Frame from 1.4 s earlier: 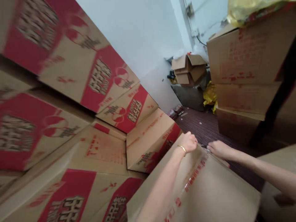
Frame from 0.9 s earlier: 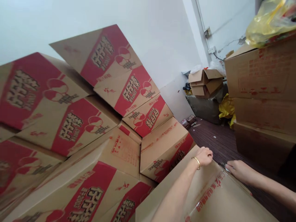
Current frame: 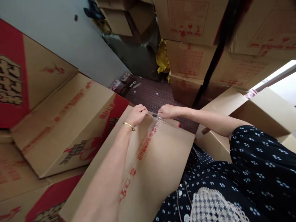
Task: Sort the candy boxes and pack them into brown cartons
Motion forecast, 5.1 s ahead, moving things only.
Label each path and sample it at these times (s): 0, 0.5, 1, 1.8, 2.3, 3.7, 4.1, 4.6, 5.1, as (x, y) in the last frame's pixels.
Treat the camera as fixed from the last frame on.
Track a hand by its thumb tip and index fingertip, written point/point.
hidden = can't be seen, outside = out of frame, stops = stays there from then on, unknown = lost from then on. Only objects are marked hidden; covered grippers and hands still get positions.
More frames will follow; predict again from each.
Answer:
brown carton with red-printed tape: (136, 163) (138, 167) (141, 166) (130, 194) (135, 189) (125, 198) (122, 202) (122, 202) outside
small pale green utility knife: (158, 117) (184, 130) (168, 125) outside outside outside outside outside outside
left hand: (145, 112)/(145, 116) (145, 111)/(145, 116) (84, 196)/(93, 184) outside outside outside outside outside outside
right hand: (159, 115)/(163, 119) (183, 129)/(188, 133) (164, 130)/(174, 128) outside outside outside outside outside outside

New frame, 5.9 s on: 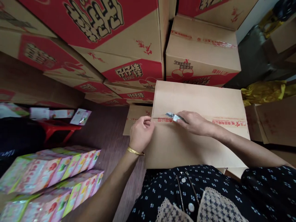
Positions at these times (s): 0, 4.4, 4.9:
small pale green utility knife: (175, 117) (263, 121) (255, 122)
right hand: (177, 120)/(176, 122) (261, 124)/(260, 128) (251, 124)/(247, 127)

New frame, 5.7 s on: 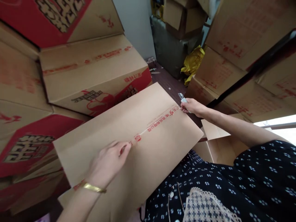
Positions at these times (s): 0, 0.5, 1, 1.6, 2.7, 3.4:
brown carton with red-printed tape: (134, 143) (138, 142) (137, 141) (129, 136) (126, 154) (137, 145)
small pale green utility knife: (183, 100) (185, 100) (186, 104) (196, 102) (102, 68) (101, 70)
left hand: (127, 144)/(129, 148) (175, 107)/(171, 112) (170, 110)/(167, 119) (172, 113)/(167, 119) (157, 133)/(158, 128) (112, 153)/(113, 159)
right hand: (182, 104)/(181, 106) (183, 103)/(183, 106) (181, 104)/(181, 109) (186, 102)/(184, 107) (86, 64)/(93, 63) (143, 136)/(153, 131)

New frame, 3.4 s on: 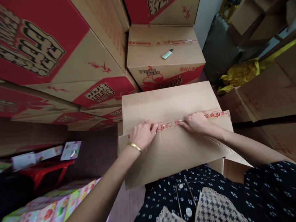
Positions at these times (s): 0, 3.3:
brown carton with red-printed tape: (172, 128) (224, 132)
right hand: (180, 124)/(188, 124) (224, 162)/(216, 151)

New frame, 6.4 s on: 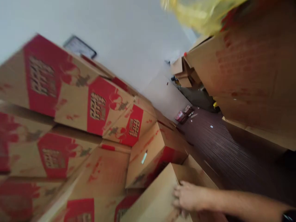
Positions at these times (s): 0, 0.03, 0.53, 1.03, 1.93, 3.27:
brown carton with red-printed tape: (164, 200) (165, 207) outside outside outside outside
right hand: (179, 210)/(179, 204) (180, 209)/(179, 204) (181, 205)/(177, 207) (181, 209)/(176, 205) (165, 212)/(176, 207) (156, 220)/outside

